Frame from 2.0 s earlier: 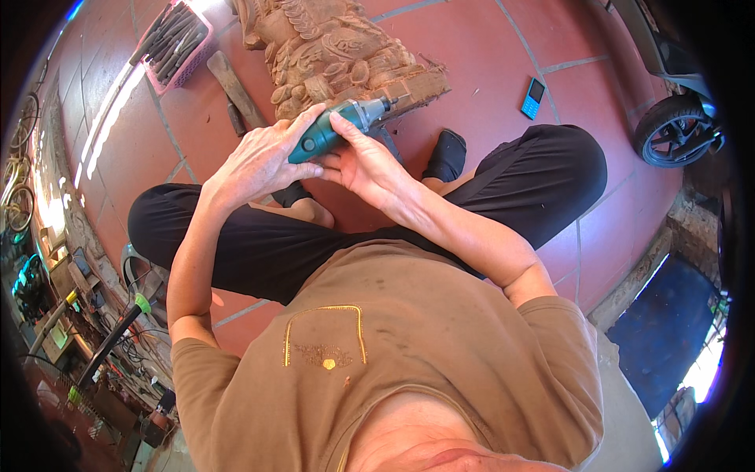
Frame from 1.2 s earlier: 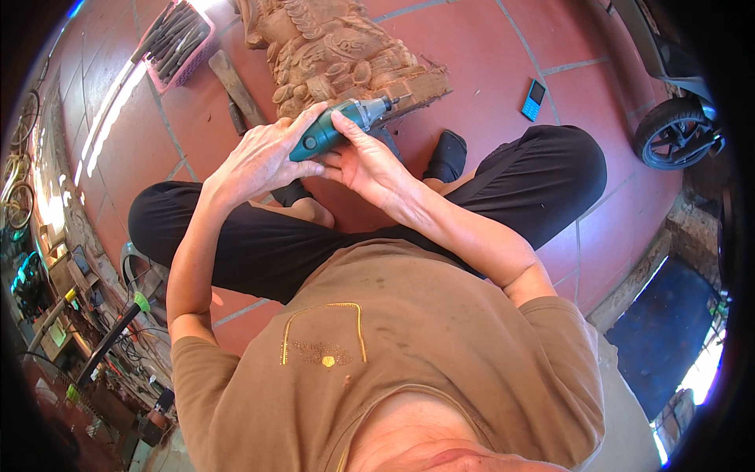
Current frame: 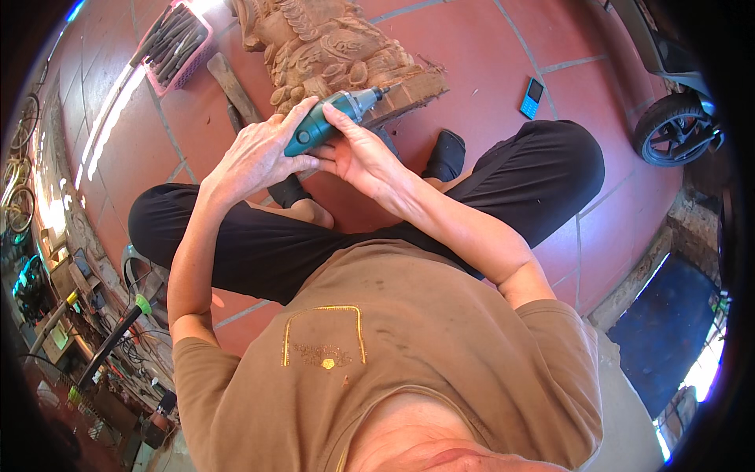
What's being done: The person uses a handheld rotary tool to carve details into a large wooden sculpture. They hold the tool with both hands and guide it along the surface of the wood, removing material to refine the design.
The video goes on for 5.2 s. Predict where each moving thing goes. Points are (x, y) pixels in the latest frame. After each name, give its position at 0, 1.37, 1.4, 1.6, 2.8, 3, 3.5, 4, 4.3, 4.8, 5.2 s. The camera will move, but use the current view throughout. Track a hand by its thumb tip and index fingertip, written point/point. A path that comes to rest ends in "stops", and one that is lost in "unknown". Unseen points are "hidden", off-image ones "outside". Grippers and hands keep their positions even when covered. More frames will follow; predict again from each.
right hand: (328, 105)/(309, 115) (330, 109)/(309, 121) (330, 109)/(310, 120) (332, 108)/(310, 118) (337, 116)/(315, 125) (337, 117)/(316, 126) (335, 114)/(312, 124) (333, 114)/(312, 125) (334, 115)/(312, 124) (332, 111)/(310, 122) (329, 107)/(309, 117)

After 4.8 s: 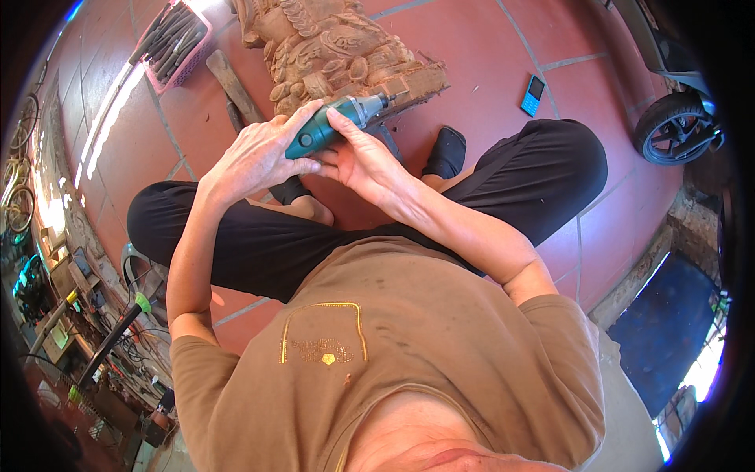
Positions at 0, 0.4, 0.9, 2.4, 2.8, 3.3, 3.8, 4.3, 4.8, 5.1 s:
right hand: (333, 108)/(311, 120) (330, 105)/(309, 115) (328, 103)/(308, 112) (333, 109)/(315, 119) (333, 110)/(315, 119) (334, 113)/(315, 122) (335, 118)/(317, 125) stops

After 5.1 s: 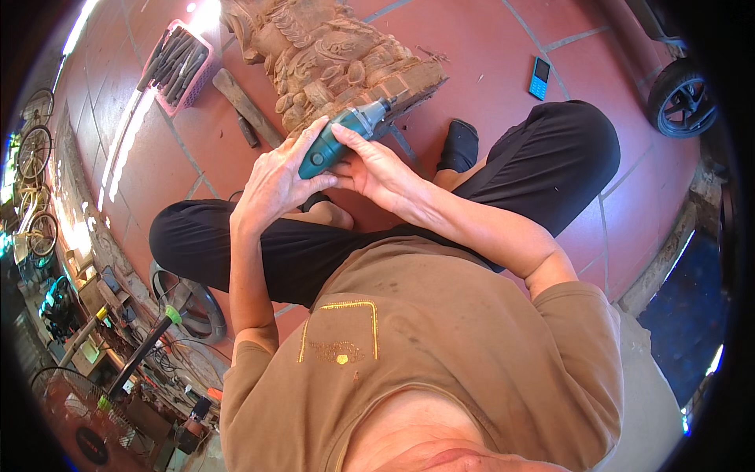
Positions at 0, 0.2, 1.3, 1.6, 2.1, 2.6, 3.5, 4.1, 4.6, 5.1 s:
right hand: (338, 126)/(323, 134) (337, 123)/(322, 133) (332, 114)/(317, 126) (333, 114)/(317, 125) (333, 112)/(317, 123) (335, 115)/(320, 125) (337, 120)/(323, 128) stops

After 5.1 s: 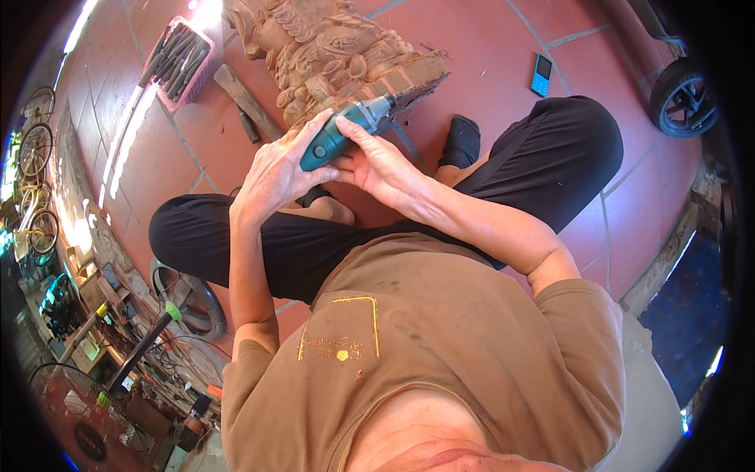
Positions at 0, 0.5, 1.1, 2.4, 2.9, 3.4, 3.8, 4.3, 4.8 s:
right hand: (343, 118)/(328, 126) (340, 118)/(326, 124) (339, 117)/(325, 123) (339, 112)/(323, 123) (337, 111)/(321, 121) (337, 111)/(322, 120) (336, 109)/(322, 119) stops

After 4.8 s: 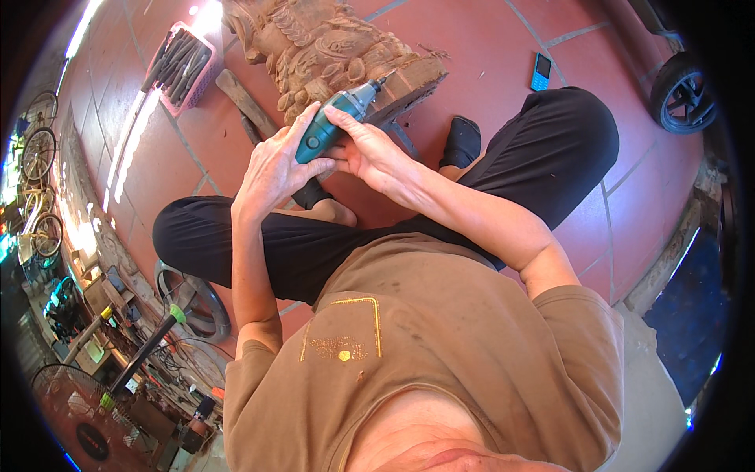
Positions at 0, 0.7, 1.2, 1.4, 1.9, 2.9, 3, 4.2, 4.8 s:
teal rotary carving tool: (334, 120) (337, 127) (332, 122) (333, 123) (340, 132) (339, 136) (339, 134) (350, 122) (350, 124)
left hand: (331, 163)/(316, 102) (332, 170)/(321, 108) (330, 165)/(315, 103) (329, 167)/(318, 106) (331, 176)/(324, 113) (331, 180)/(325, 117) (331, 179)/(325, 116) (343, 165)/(337, 99) (342, 166)/(338, 99)
right hand: (330, 107)/(316, 118) (334, 115)/(320, 123) (329, 108)/(315, 120) (331, 110)/(316, 122) (337, 119)/(323, 128) (338, 122)/(323, 132) (338, 122)/(324, 131) (352, 105)/(337, 115) (352, 107)/(337, 115)

